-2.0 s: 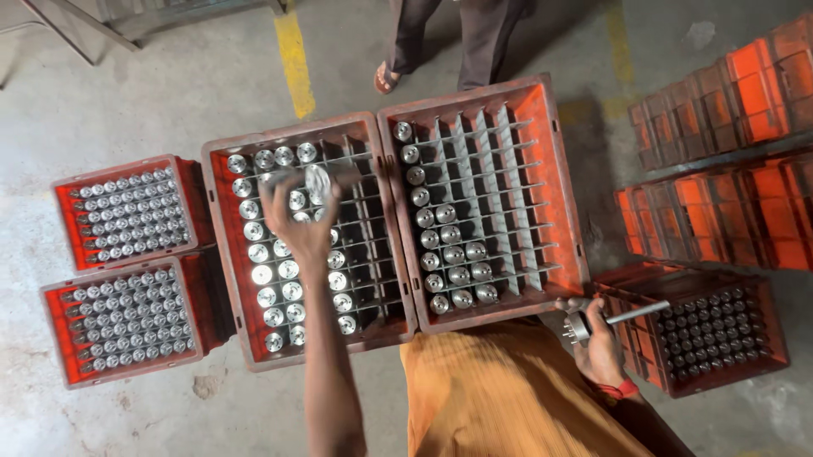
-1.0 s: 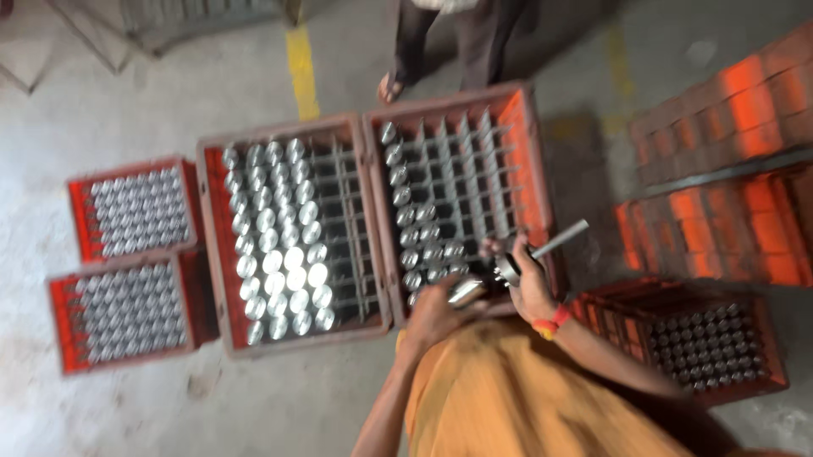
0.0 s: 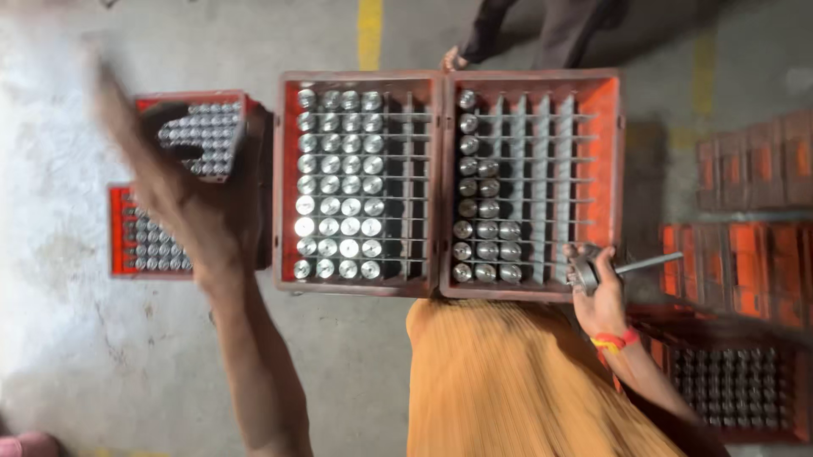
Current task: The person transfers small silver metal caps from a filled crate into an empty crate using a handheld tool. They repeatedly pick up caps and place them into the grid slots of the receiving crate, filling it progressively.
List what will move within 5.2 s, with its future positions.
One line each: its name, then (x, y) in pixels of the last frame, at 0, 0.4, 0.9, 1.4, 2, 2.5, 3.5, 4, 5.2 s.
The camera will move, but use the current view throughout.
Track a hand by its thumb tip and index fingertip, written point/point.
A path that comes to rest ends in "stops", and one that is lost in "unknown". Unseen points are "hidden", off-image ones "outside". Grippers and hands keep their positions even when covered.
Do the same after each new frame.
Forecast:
metal pin gauge tool with rod handle: (592, 273) (564, 283) (576, 298) (567, 269) (624, 253) (616, 282) (586, 286) (560, 279) (617, 291)
silver metal cap: (371, 269) (367, 269) (347, 277) (519, 286) (505, 226) (496, 151) stops
silver metal cap: (371, 249) (371, 249) (371, 249) (371, 249) (371, 249) (371, 249) (351, 259) (530, 294) (492, 128)
left hand: (272, 158)/(193, 138) (362, 272)/(350, 265) (353, 287)/(335, 272) (528, 297)/(517, 276) (512, 239)/(495, 213) (457, 203)/(462, 182) (364, 271)/(343, 244) (540, 306)/(532, 288) (425, 234)/(416, 213)
right hand: (608, 253)/(592, 257) (579, 258)/(557, 263) (585, 269)/(561, 276) (579, 242)/(550, 254) (645, 231)/(614, 232) (637, 262)/(611, 260) (597, 259)/(570, 267) (572, 248)/(546, 257) (635, 267)/(608, 267)

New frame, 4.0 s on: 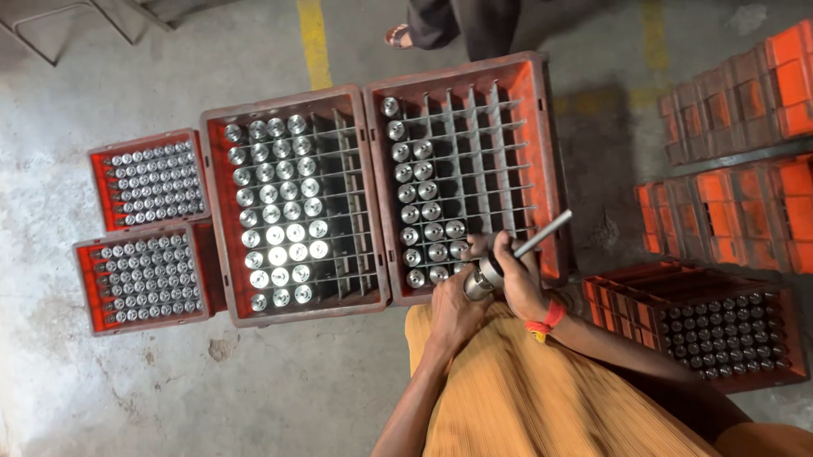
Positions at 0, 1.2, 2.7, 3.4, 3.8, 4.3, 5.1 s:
metal pin gauge tool with rod handle: (497, 268) (566, 267) (508, 260) (569, 243) (558, 265) (503, 269) (499, 270)
silver metal cap: (478, 286) (417, 128) stops
silver metal cap: (319, 250) (319, 250) (492, 278) (416, 110) (412, 104) stops
silver metal cap: (318, 228) (318, 228) (318, 228) (318, 228) (318, 228) (319, 246) (430, 270)
left hand: (487, 296)/(479, 280) (368, 244)/(355, 225) (506, 294)/(492, 267) (412, 138)/(408, 102) (341, 249)/(327, 236) (323, 234)/(306, 217) (445, 274)/(435, 265)
right hand: (503, 236)/(482, 249) (578, 241)/(554, 245) (507, 235)/(488, 250) (588, 219)/(563, 222) (568, 235)/(550, 241) (508, 240)/(491, 249) (505, 238)/(484, 252)

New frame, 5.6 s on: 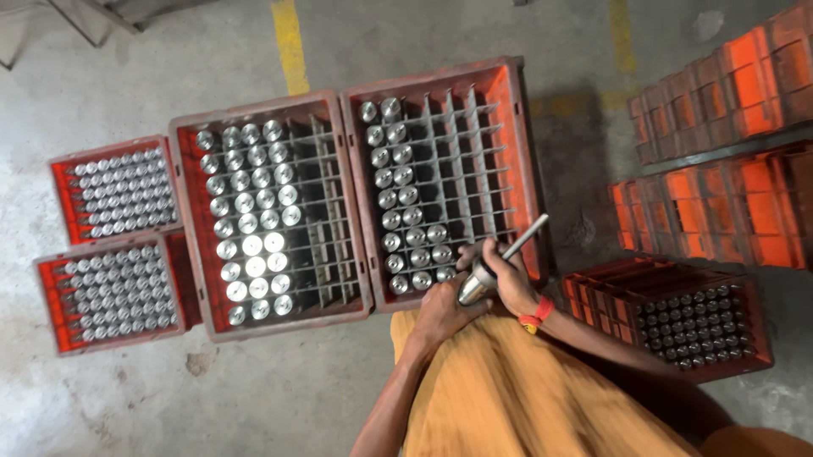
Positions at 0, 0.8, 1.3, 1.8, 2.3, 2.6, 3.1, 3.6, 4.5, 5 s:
metal pin gauge tool with rod handle: (490, 270) (540, 271) (507, 282) (476, 268) (550, 240) (542, 260) (513, 274) (486, 263) (532, 234) (549, 264)
silver metal cap: (474, 289) (432, 211) stops
silver metal cap: (291, 216) (291, 214) (283, 250) (461, 285) (432, 207) (430, 192) stops
silver metal cap: (288, 194) (288, 194) (288, 194) (288, 194) (288, 194) (288, 194) (288, 193) (374, 241) (454, 248) (427, 170)
left hand: (488, 303)/(471, 277) (307, 220)/(287, 207) (289, 245)/(281, 230) (473, 293)/(461, 276) (441, 227)/(426, 199) (410, 211)/(410, 195) (308, 193)/(285, 187) (384, 240)/(386, 233) (464, 254)/(442, 232) (392, 204)/(395, 180)
right hand: (495, 240)/(476, 253) (550, 245)/(529, 248) (515, 256)/(495, 262) (481, 238)/(462, 253) (564, 214)/(539, 220) (556, 235)/(534, 238) (526, 251)/(508, 255) (493, 232)/(476, 238) (543, 207)/(520, 214) (566, 240)/(543, 242)

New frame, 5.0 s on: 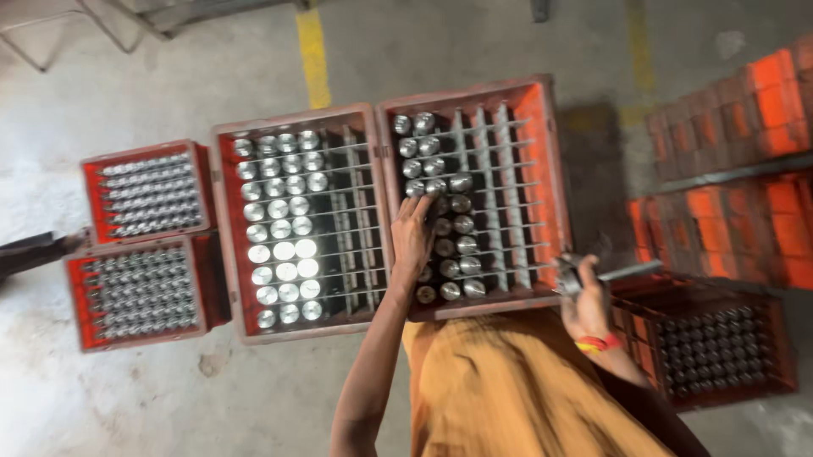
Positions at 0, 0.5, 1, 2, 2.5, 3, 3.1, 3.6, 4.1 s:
metal pin gauge tool with rod handle: (575, 279) (572, 288) (567, 303) (566, 246) (570, 273) (562, 291) (563, 299) (509, 282) (510, 285)
silver metal cap: (316, 182) (318, 180) (306, 204) (475, 241) (453, 162) stops
silver metal cap: (313, 161) (313, 161) (313, 161) (313, 161) (313, 161) (312, 160) (309, 163) (448, 283) (496, 303)
left hand: (421, 215)/(427, 192) (325, 177)/(303, 163) (322, 221)/(306, 203) (496, 253)/(471, 222) (413, 194)/(417, 168) (328, 164)/(304, 151) (322, 173)/(296, 157) (467, 282)/(453, 271) (512, 320)/(501, 292)
right hand: (593, 257)/(570, 257) (588, 265)/(564, 266) (578, 275)/(556, 277) (579, 221)/(554, 226) (586, 248)/(564, 250) (577, 269)/(557, 270) (579, 279)/(561, 276) (517, 253)/(497, 263) (510, 260)/(489, 278)

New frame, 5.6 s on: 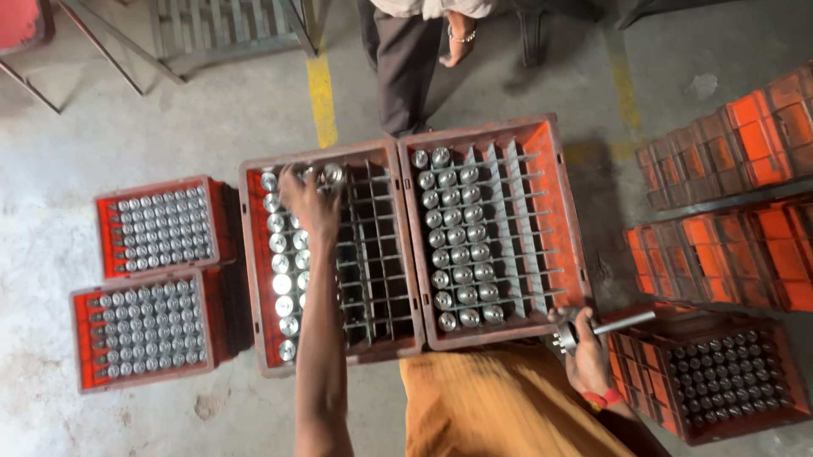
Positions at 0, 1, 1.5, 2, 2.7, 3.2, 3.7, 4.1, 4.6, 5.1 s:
metal pin gauge tool with rod handle: (573, 335) (542, 279) (529, 255) (612, 308) (588, 310) (563, 298) (549, 317) (525, 308) (544, 312) (586, 297)
silver metal cap: (332, 174) hidden hidden (469, 165) (467, 152) stops
silver metal cap: (336, 340) (336, 340) (336, 340) (336, 340) (336, 340) (336, 333) (302, 351) (456, 321) (527, 330) (516, 312)

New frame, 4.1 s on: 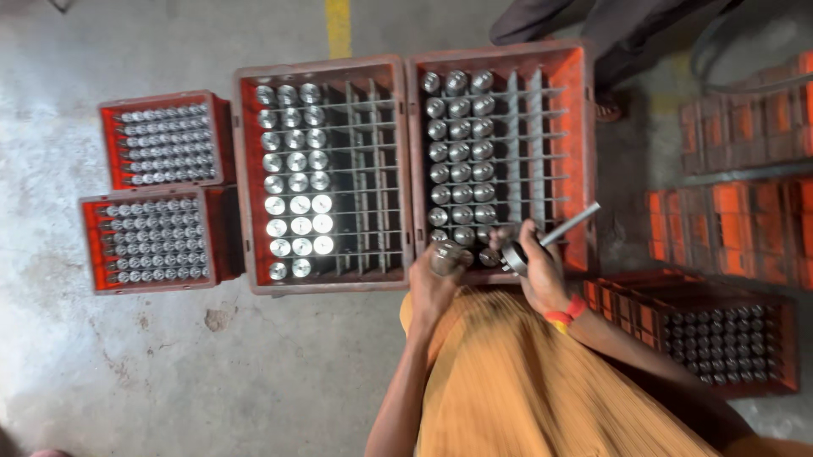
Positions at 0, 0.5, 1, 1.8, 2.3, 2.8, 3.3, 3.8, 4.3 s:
metal pin gauge tool with rod handle: (520, 254) (539, 259) (587, 250) (541, 253) (528, 252) (545, 256) (586, 256) (522, 220) (473, 224)
silver metal cap: (446, 260) (519, 277) (510, 258) (510, 258) (510, 258) (510, 258) (510, 258) hidden hidden
silver metal cap: (323, 245) (323, 245) (323, 245) (322, 247) (458, 256) (525, 272) (511, 237) hidden hidden
left hand: (458, 264)/(452, 252) (528, 294)/(516, 269) (480, 286)/(490, 266) (329, 259)/(309, 243) (468, 254)/(456, 249) (530, 284)/(520, 244) (448, 261)/(456, 241) (336, 219)/(314, 201) (339, 217)/(316, 203)
right hand: (529, 222)/(507, 235) (549, 227)/(524, 242) (609, 223)/(584, 228) (557, 225)/(537, 231) (540, 221)/(515, 231) (559, 225)/(532, 233) (609, 232)/(585, 234) (539, 193)/(516, 198) (481, 204)/(458, 212)

